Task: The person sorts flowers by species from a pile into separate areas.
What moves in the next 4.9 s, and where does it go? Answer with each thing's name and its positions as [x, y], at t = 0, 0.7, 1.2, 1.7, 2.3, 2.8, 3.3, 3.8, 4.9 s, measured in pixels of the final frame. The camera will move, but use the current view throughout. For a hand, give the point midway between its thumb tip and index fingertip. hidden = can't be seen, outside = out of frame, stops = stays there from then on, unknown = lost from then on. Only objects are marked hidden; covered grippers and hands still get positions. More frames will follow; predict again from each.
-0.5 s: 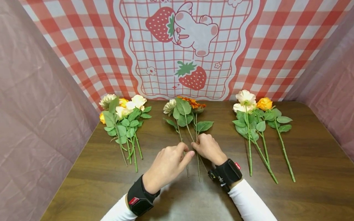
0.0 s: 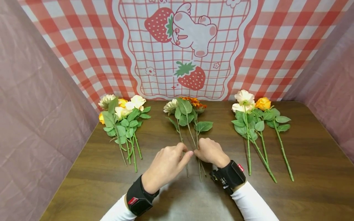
cream sunflower: [114, 123] [114, 123] [114, 123] [114, 123] [115, 123] [115, 114] [130, 100] [161, 104] [198, 107]
left hand: [193, 152] [184, 147] [142, 136] [135, 138] [121, 140] [123, 133] [140, 125] [166, 131] [185, 143]
right hand: [203, 152] [198, 152] [199, 147] [199, 147] [200, 147] [199, 148] [195, 146] [188, 146] [189, 145]

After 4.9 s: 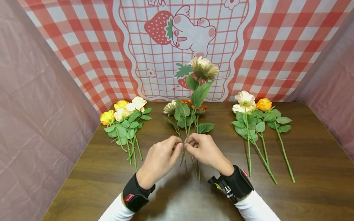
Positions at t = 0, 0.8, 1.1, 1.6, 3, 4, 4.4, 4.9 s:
cream sunflower: [195, 107] [175, 116] [173, 119] [172, 121] [168, 122] stops
left hand: [184, 143] [184, 146] [183, 147] [182, 149] [186, 149] [179, 144] [143, 134] [140, 144]
right hand: [188, 146] [182, 142] [180, 144] [181, 148] [172, 152] [169, 158] [189, 137] [212, 125]

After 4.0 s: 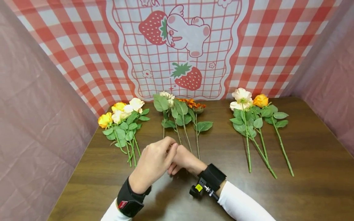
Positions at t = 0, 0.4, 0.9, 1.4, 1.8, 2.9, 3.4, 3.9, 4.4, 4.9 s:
peach rose: [132, 128] [132, 128] [132, 128] [131, 126] [135, 118] [175, 105] [185, 97] [226, 84] [238, 105] [234, 117]
left hand: [178, 144] [141, 135] [139, 145] [139, 141] [141, 138] [186, 141] [184, 138] [179, 134] [180, 135] [182, 136]
right hand: [169, 158] [188, 136] [210, 123] [205, 127] [203, 130] [183, 147] [191, 140] [222, 123] [240, 129] [239, 138]

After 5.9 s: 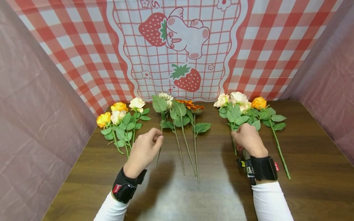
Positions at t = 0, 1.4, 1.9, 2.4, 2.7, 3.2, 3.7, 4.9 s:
peach rose: [135, 123] [135, 124] [135, 120] [134, 115] [136, 108] [145, 96] [163, 94] [219, 95]
left hand: [165, 136] [134, 143] [135, 143] [136, 137] [139, 133] [148, 128] [164, 136] [188, 152]
right hand: [238, 138] [229, 130] [227, 130] [226, 131] [225, 131] [223, 131] [208, 135] [214, 130]

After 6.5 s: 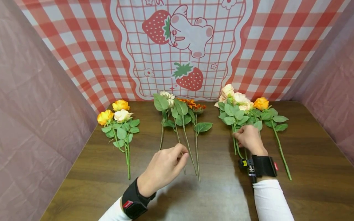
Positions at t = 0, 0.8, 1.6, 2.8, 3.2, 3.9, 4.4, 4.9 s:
peach rose: [126, 134] [126, 134] [126, 134] [126, 132] [130, 132] [140, 119] [155, 110] [168, 112]
left hand: [190, 153] [191, 156] [174, 142] [133, 145] [136, 145] [141, 137] [158, 132] [172, 141]
right hand: [236, 135] [237, 138] [238, 133] [236, 130] [236, 130] [224, 131] [190, 145] [177, 149]

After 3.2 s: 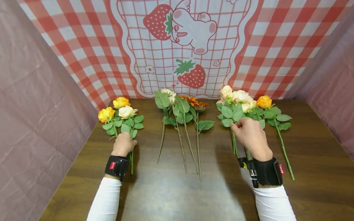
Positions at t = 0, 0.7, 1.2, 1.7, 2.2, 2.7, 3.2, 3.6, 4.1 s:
peach rose: [131, 130] [140, 117] [156, 108] [169, 111] [182, 115] [211, 103] [249, 88] [256, 91] [253, 99]
left hand: [137, 143] [142, 135] [159, 131] [174, 140] [181, 142] [182, 140] [182, 139] stops
right hand: [239, 129] [226, 130] [192, 144] [178, 148] [180, 152] [199, 136] [235, 119] [245, 119] [250, 123]

